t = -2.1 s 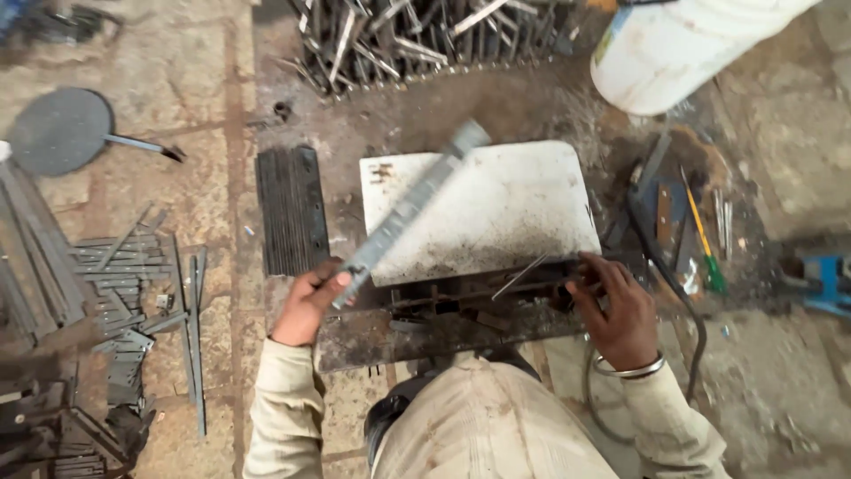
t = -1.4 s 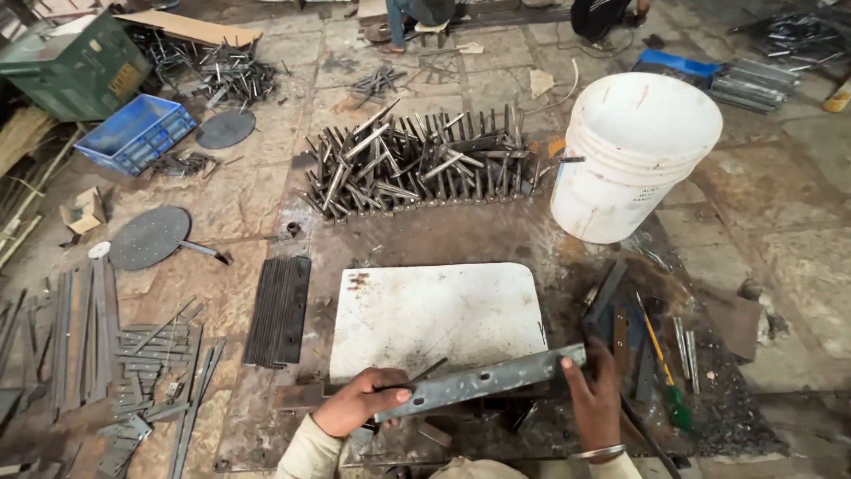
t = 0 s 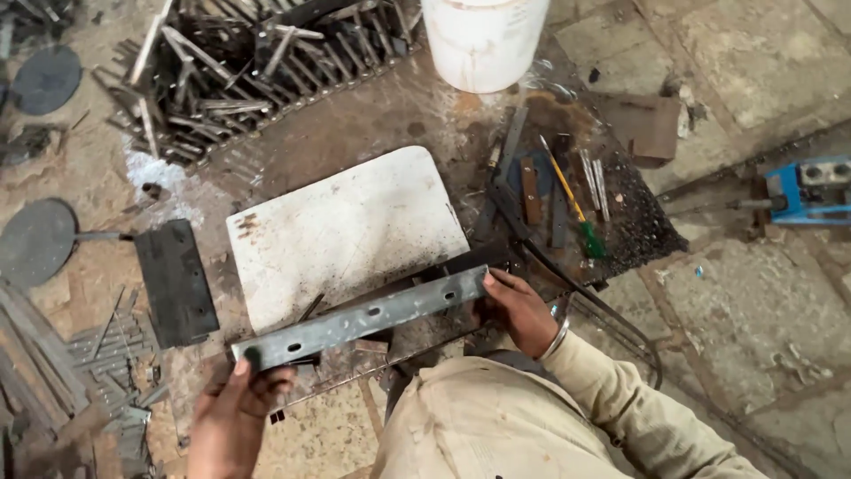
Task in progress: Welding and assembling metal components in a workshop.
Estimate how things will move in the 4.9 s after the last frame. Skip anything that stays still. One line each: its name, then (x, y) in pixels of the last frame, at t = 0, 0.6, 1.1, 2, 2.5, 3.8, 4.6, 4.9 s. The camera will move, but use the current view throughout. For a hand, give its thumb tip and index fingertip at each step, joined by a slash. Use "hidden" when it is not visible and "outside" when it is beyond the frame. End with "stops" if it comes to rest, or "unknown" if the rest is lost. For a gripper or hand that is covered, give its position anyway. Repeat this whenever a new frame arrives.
slotted steel plate: (362, 319) (372, 310) (317, 310) (328, 260) (341, 278) (368, 303) stops
left hand: (241, 363)/(263, 354) (252, 375)/(280, 376) (191, 382)/(220, 372) (230, 295)/(245, 282) (275, 299)/(277, 304) (307, 317)/(314, 312) (317, 316)/(322, 314) (321, 315)/(331, 314)
right hand: (491, 275)/(475, 284) (476, 236)/(476, 249) (432, 241)/(428, 246) (424, 233)/(425, 213) (410, 242)/(422, 239) (428, 266)/(434, 268) (429, 276)/(429, 273) (399, 267)/(398, 258)

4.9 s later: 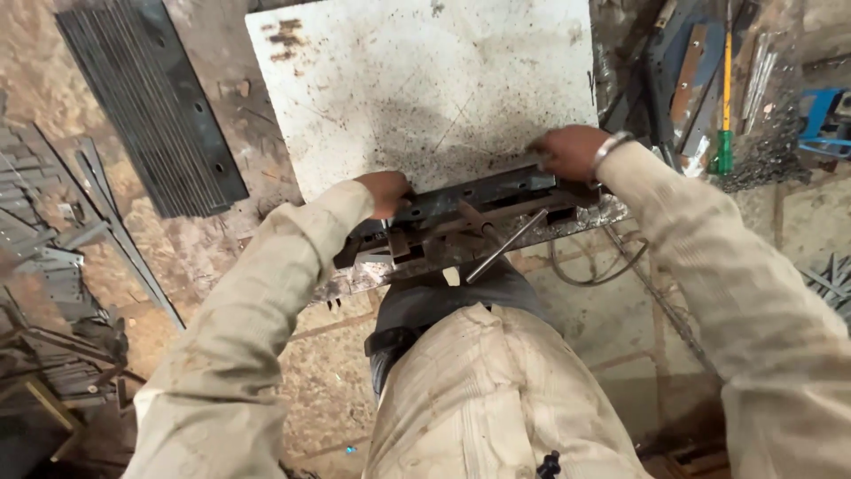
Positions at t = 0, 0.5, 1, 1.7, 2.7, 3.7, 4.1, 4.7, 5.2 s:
slotted steel plate: (472, 194) (464, 193) (472, 184) (459, 194) (479, 185) (504, 189) (496, 185) (496, 180) (488, 180)
T-handle clamp screw: (507, 246) (507, 246) (507, 246) (507, 246) (507, 246) (507, 246) (507, 246) (513, 241) (526, 229)
left hand: (406, 202)/(412, 201) (436, 192)/(434, 186) (436, 187)/(438, 185) (444, 192)/(449, 184) (448, 188)/(453, 184) (463, 194)/(461, 190) (459, 193)/(460, 189) (454, 191)/(452, 185) (448, 184)/(452, 181)
right hand: (541, 164)/(531, 148) (534, 290)/(537, 271) (461, 266)/(483, 244) (446, 245)/(496, 239) (441, 217)/(488, 198) (450, 217)/(473, 205) (540, 270)/(589, 254) (457, 342)/(499, 272) (503, 236)/(529, 236)

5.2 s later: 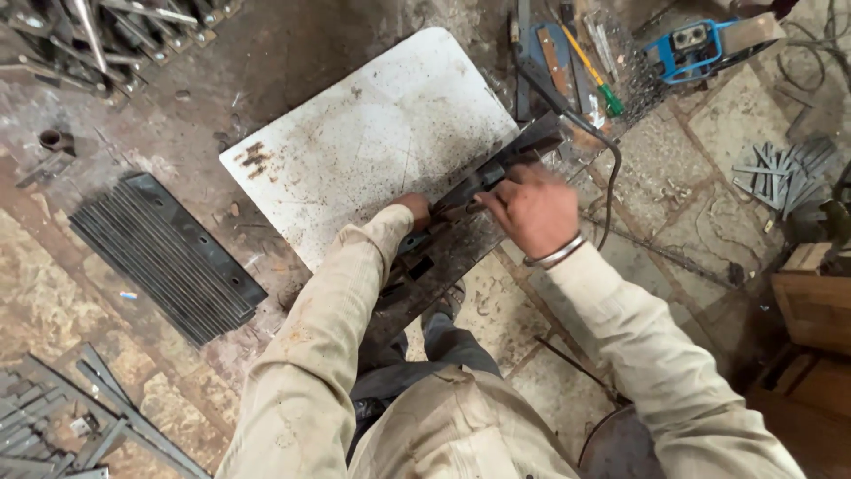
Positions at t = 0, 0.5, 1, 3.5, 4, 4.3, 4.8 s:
slotted steel plate: (452, 202) (440, 212) (430, 215) hidden hidden hidden (462, 200)
T-handle clamp screw: (495, 194) (474, 204) (473, 195) (521, 172) (528, 187) stops
right hand: (481, 207)/(499, 198) (484, 219)/(506, 202) (497, 222)/(466, 207) (527, 198)/(524, 165) (539, 203)/(536, 176) (573, 225)/(573, 193) (555, 223)/(554, 196)

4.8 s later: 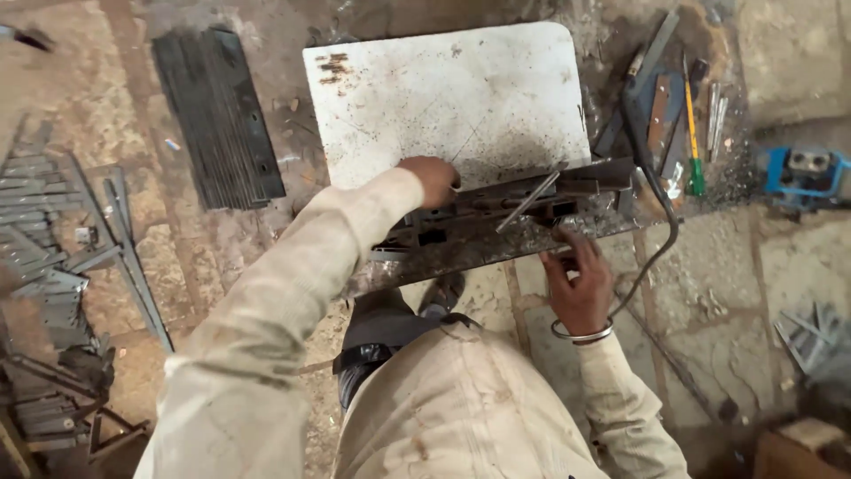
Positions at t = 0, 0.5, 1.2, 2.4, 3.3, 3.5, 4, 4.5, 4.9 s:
short shiny steel rod: hidden hidden hidden hidden hidden hidden (714, 124) (699, 141) (737, 170)
left hand: (451, 199)/(452, 188) (462, 209)/(468, 203) (450, 214)/(466, 205) (477, 153)/(473, 129) (553, 236)/(537, 203) (545, 232)/(527, 201) (610, 246)/(594, 222) (632, 292)/(619, 274) (643, 268)/(629, 250)
right hand: (543, 254)/(556, 230) (530, 225)/(558, 186) (516, 216)/(528, 172) (563, 309)/(586, 291) (542, 212)/(569, 197) (566, 215)/(582, 208) (699, 155)/(710, 158) (683, 167)/(695, 171) (741, 187)/(746, 192)

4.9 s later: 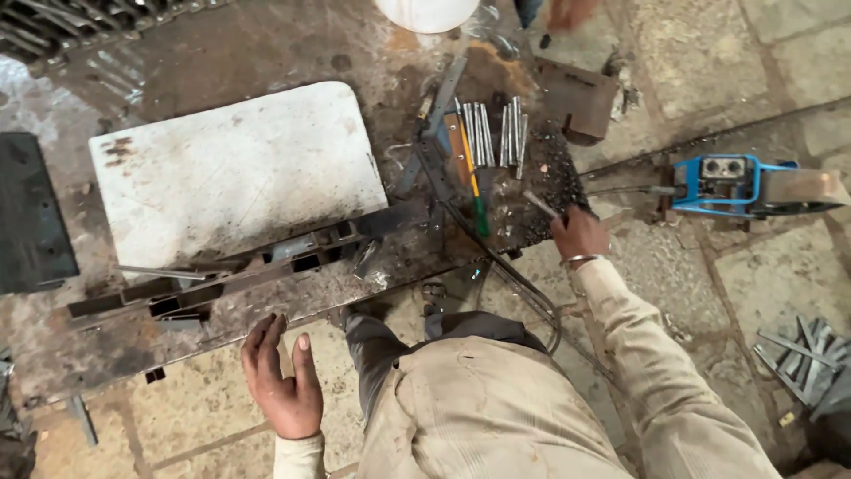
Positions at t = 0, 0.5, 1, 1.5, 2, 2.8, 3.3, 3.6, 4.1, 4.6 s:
short shiny steel rod: (543, 206) (427, 212) (291, 257) (321, 245) (332, 239) (327, 257) (327, 257) (327, 257) (327, 257) (317, 251)
short shiny steel rod: hidden (503, 163) (503, 163) (503, 163) (531, 147) (442, 264) (290, 367) (176, 355) (124, 337) (124, 337)
left hand: (302, 336)/(282, 318) (339, 313)/(325, 294) (309, 265)/(285, 247) (342, 250)/(313, 241) (345, 254)/(317, 236) (386, 308)/(395, 313) (292, 347)/(310, 345) (214, 341)/(203, 347) (244, 333)/(238, 329) (348, 272)/(307, 234)
right hand: (554, 223)/(564, 226) (456, 205)/(455, 195) (310, 248)/(302, 236) (417, 182)/(422, 169) (522, 177)/(542, 168) (480, 259)/(480, 274) (358, 356)/(367, 342) (405, 304)/(412, 298) (448, 274)/(455, 274) (429, 273)/(434, 262)

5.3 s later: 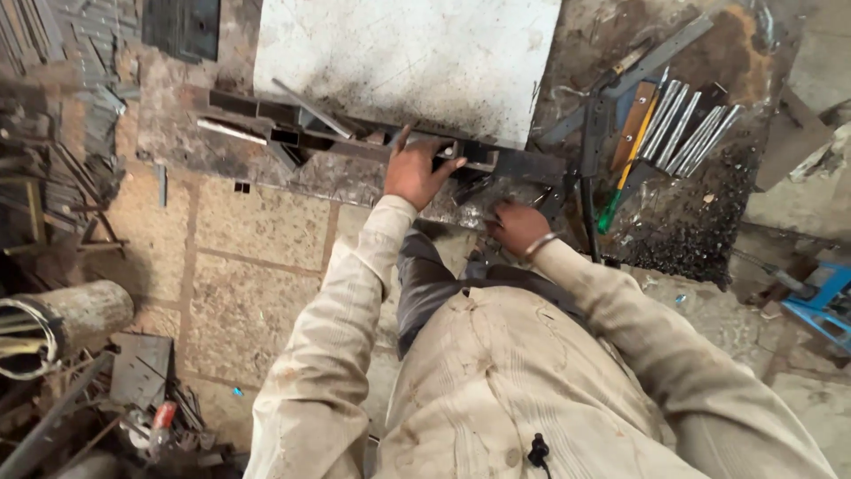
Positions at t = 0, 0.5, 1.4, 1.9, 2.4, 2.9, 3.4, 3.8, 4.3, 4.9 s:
small dark metal spacer block: (472, 190) (472, 185) (479, 158) (450, 143) (457, 138) stops
black welding torch with cable: (588, 197) (588, 197) hidden hidden hidden (598, 131) (581, 260) (483, 261) (483, 236) (475, 220)
left hand: (462, 161)/(448, 142) (468, 166)/(452, 143) (463, 161)/(449, 139) (460, 162)/(452, 137) (462, 174)/(447, 129) (447, 177)/(436, 131) (450, 171)/(438, 135) (449, 169)/(430, 131) (451, 164)/(429, 118) (451, 170)/(431, 134)
right hand: (483, 227)/(490, 218) (480, 208)/(479, 194) (480, 167)/(488, 147) (431, 145)/(460, 132) (551, 139)/(590, 110) (584, 152)/(632, 129) (560, 290)/(585, 273) (479, 287)/(502, 269) (481, 256)/(492, 248) (472, 242)/(485, 247)

